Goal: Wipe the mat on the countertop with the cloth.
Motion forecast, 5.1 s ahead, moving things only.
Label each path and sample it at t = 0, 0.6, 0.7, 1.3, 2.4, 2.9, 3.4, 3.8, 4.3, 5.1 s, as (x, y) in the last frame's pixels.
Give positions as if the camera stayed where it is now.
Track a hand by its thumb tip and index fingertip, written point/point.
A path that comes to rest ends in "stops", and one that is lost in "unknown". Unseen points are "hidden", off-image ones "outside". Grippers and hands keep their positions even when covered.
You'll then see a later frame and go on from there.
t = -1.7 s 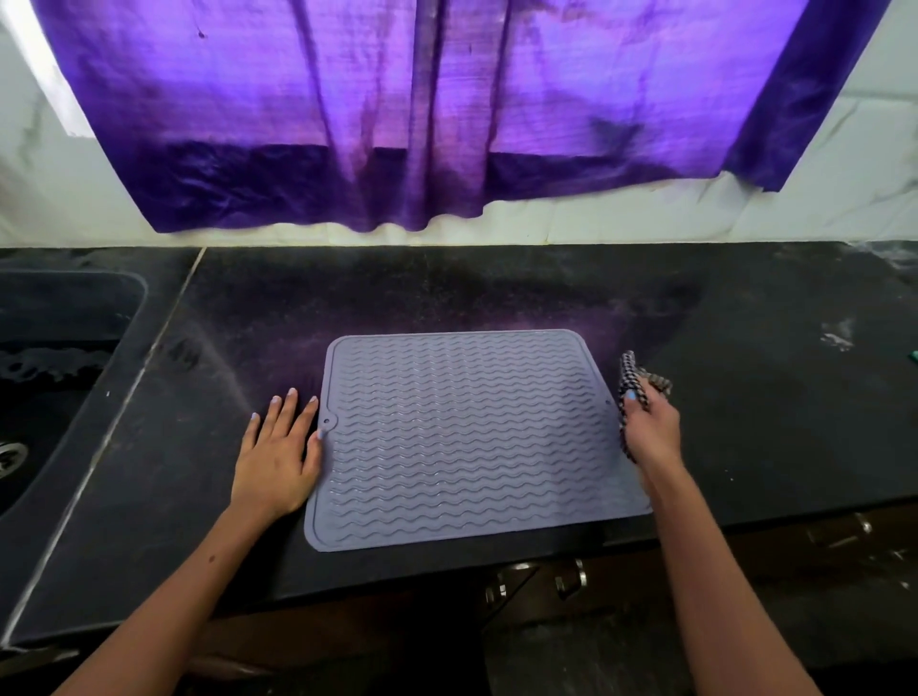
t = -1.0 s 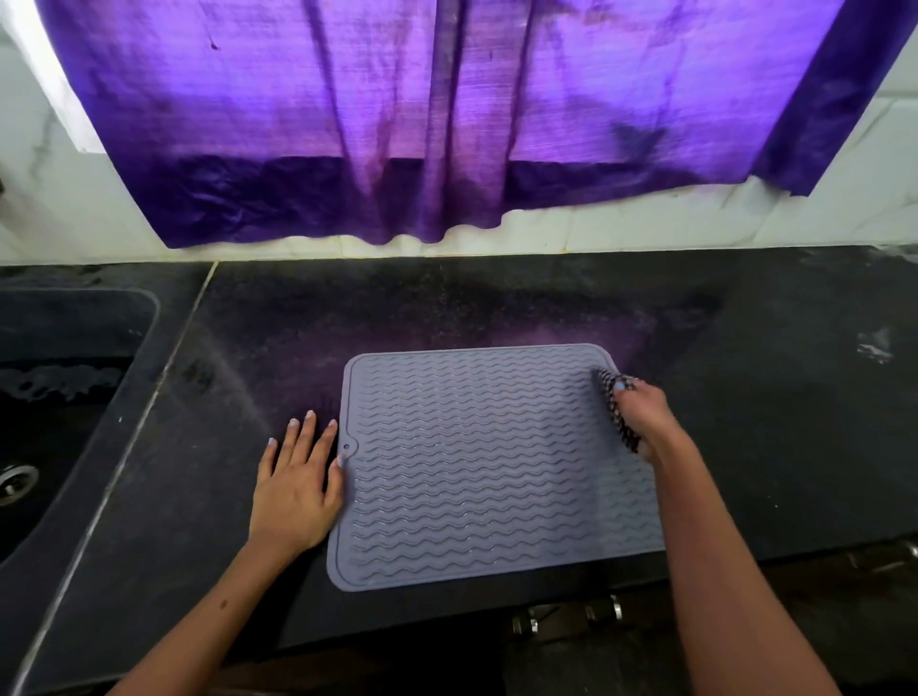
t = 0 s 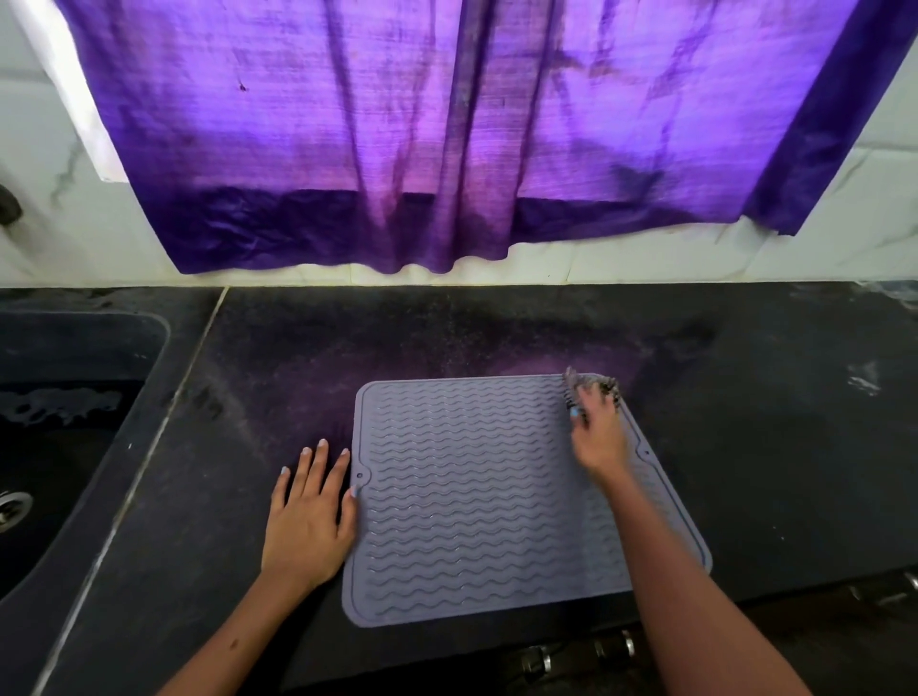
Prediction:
black and white checkered cloth: (590, 397) (599, 386) (589, 375) (548, 388) (428, 416) (432, 411) (389, 431) (403, 418) (379, 475) (438, 471)
right hand: (574, 414)/(579, 382) (593, 376)/(583, 365) (584, 372)/(586, 356) (541, 388)/(537, 376) (406, 447)/(416, 402) (418, 406)/(417, 388) (362, 467)/(373, 417) (395, 446)/(389, 398) (371, 513)/(365, 462) (436, 507)/(430, 455)

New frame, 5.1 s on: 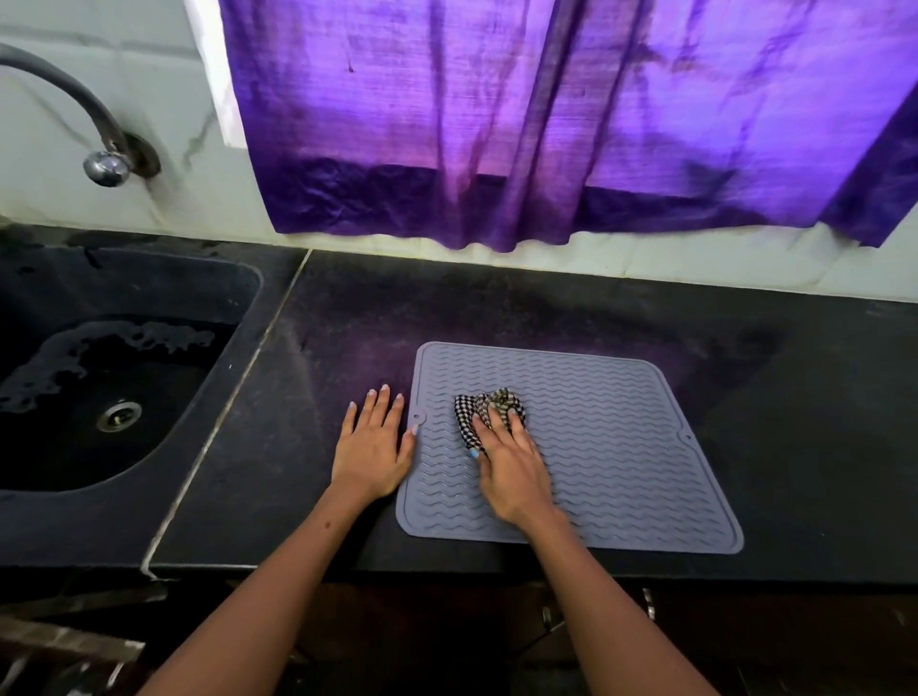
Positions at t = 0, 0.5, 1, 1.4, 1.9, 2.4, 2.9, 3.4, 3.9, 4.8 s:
black and white checkered cloth: (488, 420) (544, 419) (586, 415) (572, 413) (640, 397) (610, 418) (642, 431) (737, 428) (681, 439) (764, 495)
right hand: (482, 450)/(481, 406) (536, 438)/(537, 400) (585, 413)/(589, 389) (563, 439)/(565, 399) (626, 414)/(629, 386) (602, 434)/(600, 405) (616, 452)/(631, 417) (724, 428)/(731, 412) (658, 456)/(660, 425) (758, 460)/(747, 468)

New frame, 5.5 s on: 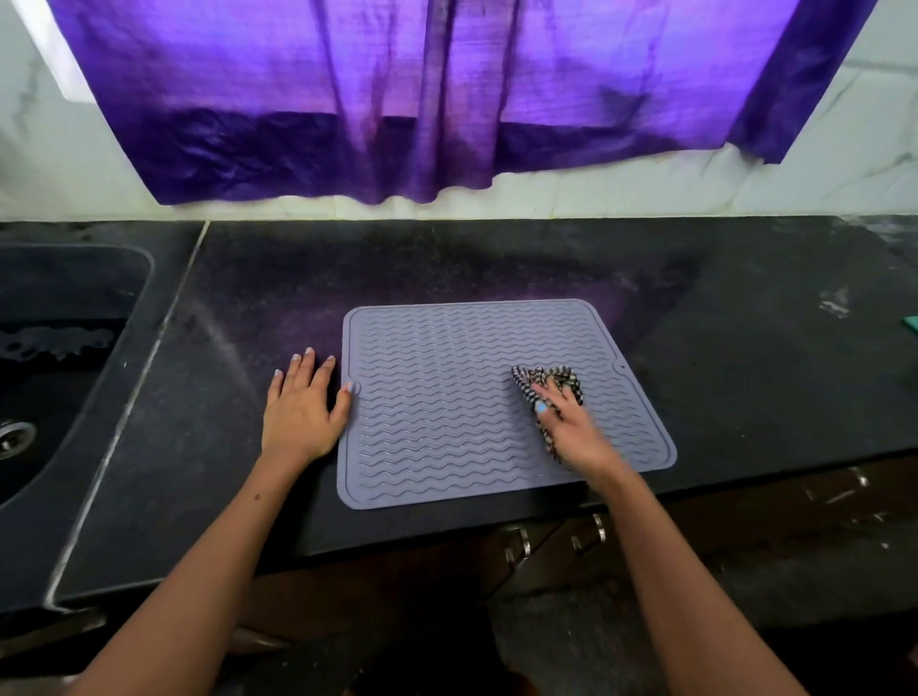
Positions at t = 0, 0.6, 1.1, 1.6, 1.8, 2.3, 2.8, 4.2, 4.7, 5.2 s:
black and white checkered cloth: (548, 397) (478, 408) (482, 425) (464, 407) (460, 408) (491, 374) (393, 418) (362, 452) (406, 355) (405, 378)
left hand: (350, 383)/(326, 358) (348, 382)/(326, 357) (348, 382)/(327, 359) (348, 380)/(326, 359) (349, 380)/(327, 359) (348, 381)/(326, 358) (348, 384)/(328, 358) (321, 397)/(329, 365) (335, 395)/(329, 364) (336, 391)/(330, 365)
right hand: (538, 405)/(534, 380) (444, 441)/(458, 395) (506, 389)/(510, 386) (427, 414)/(483, 385) (433, 427)/(476, 393) (492, 371)/(492, 358) (408, 442)/(402, 391) (368, 551)/(350, 486) (413, 389)/(405, 335) (408, 376)/(393, 350)

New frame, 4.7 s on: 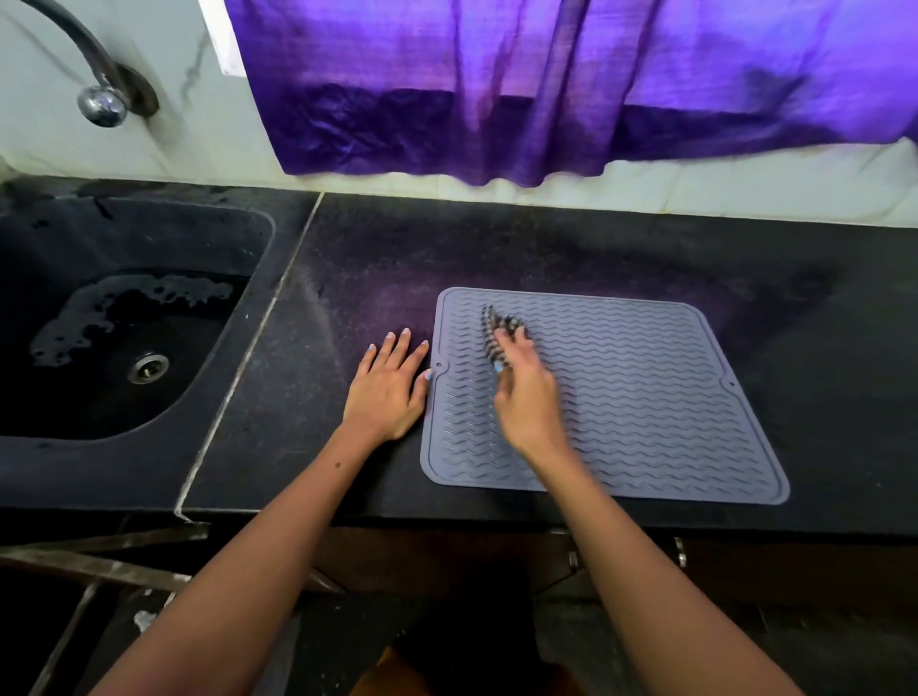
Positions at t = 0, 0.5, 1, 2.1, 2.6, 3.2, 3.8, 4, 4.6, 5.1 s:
black and white checkered cloth: (501, 340) (494, 363) (474, 340) (498, 308) (499, 313) (541, 333) (601, 312) (567, 350) (646, 323) (595, 348)
left hand: (426, 370)/(422, 339) (428, 366)/(421, 340) (434, 345)/(425, 312) stops
right hand: (503, 375)/(502, 320) (498, 361)/(486, 333) (469, 366)/(459, 325) (501, 306)/(503, 277) (495, 339)/(486, 301) (543, 351)/(542, 309) (596, 330)/(600, 297) (558, 376)/(562, 330) (639, 336)/(651, 307) (592, 368)/(587, 332)

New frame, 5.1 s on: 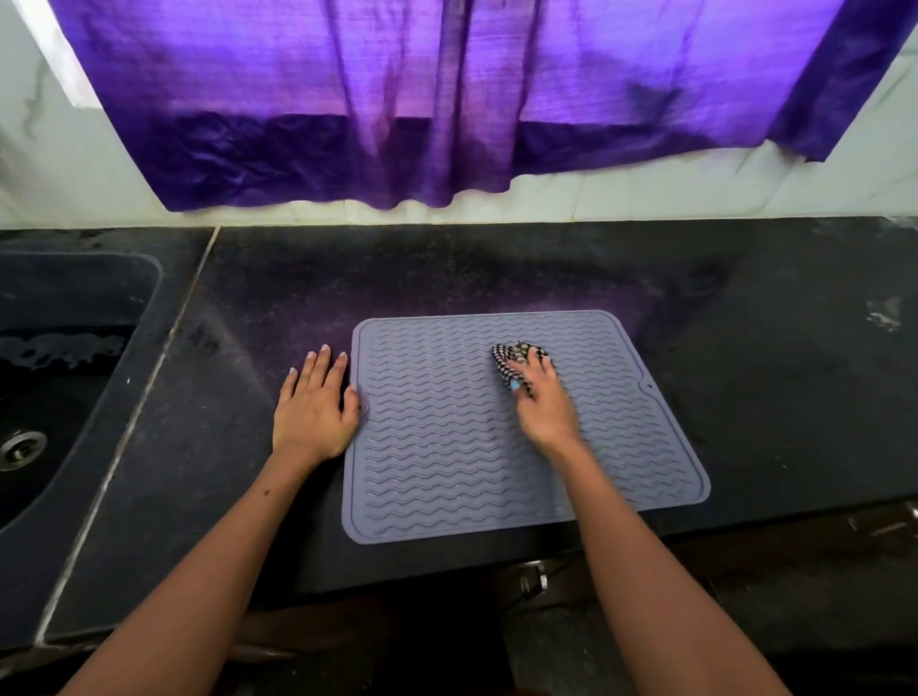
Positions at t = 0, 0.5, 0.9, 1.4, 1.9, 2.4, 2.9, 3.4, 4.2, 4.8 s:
black and white checkered cloth: (518, 367) (554, 371) (572, 369) (587, 367) (621, 378) (631, 386) (644, 403) (717, 411) (687, 407) (552, 404)
right hand: (517, 389)/(508, 352) (536, 396)/(545, 352) (574, 363)/(562, 339) (564, 388)/(574, 349) (609, 388)/(618, 353) (627, 376)/(618, 354) (620, 418)/(631, 383) (714, 399)/(713, 384) (683, 392)/(687, 376) (543, 427)/(538, 386)

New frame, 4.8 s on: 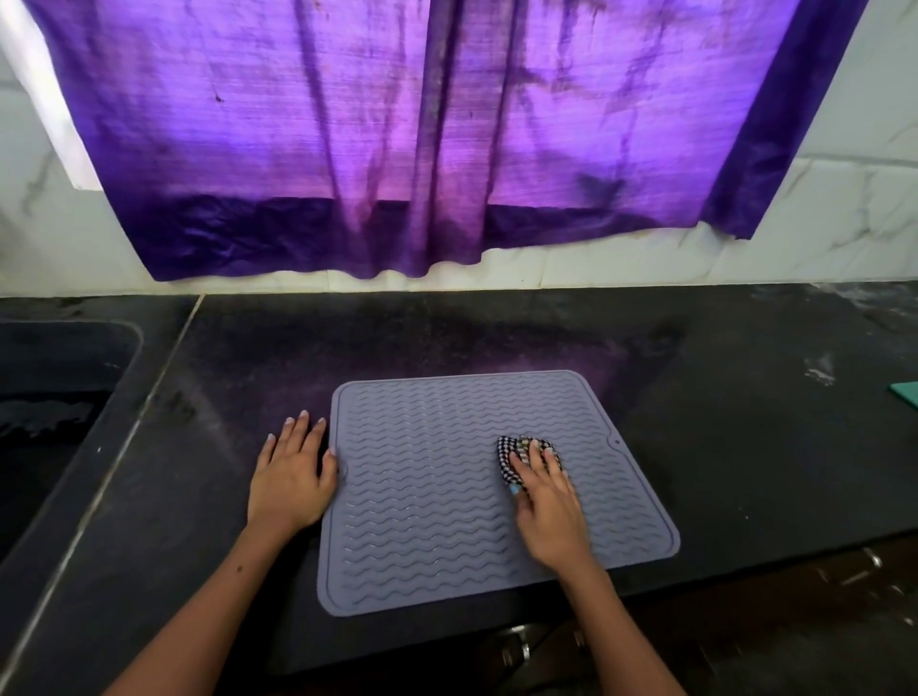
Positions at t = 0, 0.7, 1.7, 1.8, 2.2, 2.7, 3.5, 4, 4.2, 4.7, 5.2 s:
black and white checkered cloth: (526, 462) (463, 478) (414, 476) (421, 479) (385, 505) (405, 479) (425, 433) (419, 441) (425, 445) (467, 436) (523, 405)
right hand: (518, 486)/(512, 444) (460, 508)/(457, 454) (402, 500)/(402, 448) (416, 470)/(412, 439) (355, 565)/(355, 519) (398, 467)/(388, 442) (427, 422)/(419, 411) (412, 466)/(407, 419) (421, 437)/(417, 414) (453, 459)/(460, 411) (517, 405)/(522, 377)

